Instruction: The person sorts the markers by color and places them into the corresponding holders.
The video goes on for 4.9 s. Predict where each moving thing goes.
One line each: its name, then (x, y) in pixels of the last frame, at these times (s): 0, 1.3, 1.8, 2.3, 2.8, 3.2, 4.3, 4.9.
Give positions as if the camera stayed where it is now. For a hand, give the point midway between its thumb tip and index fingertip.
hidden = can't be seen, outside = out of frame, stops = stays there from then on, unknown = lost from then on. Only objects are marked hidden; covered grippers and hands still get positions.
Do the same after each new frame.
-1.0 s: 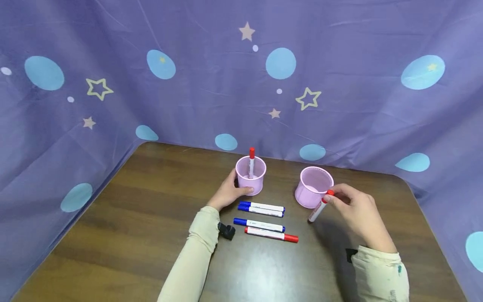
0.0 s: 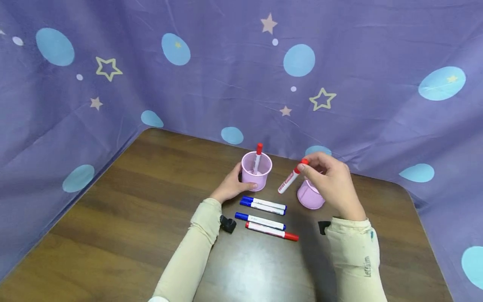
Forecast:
red-capped white marker: (293, 176) (249, 158) stops
right hand: (296, 166) (243, 150) (241, 153) (241, 154) (252, 149) (277, 173) (290, 242) (293, 243)

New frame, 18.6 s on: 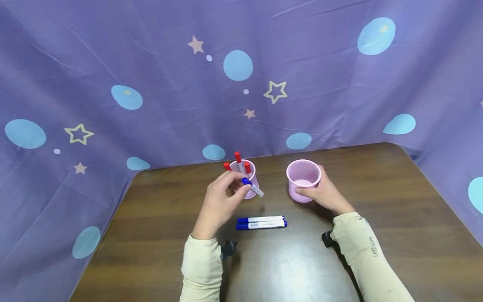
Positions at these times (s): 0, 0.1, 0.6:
blue-capped white marker: (253, 187) (258, 185) (283, 178)
left hand: (243, 184) (247, 183) (273, 177)

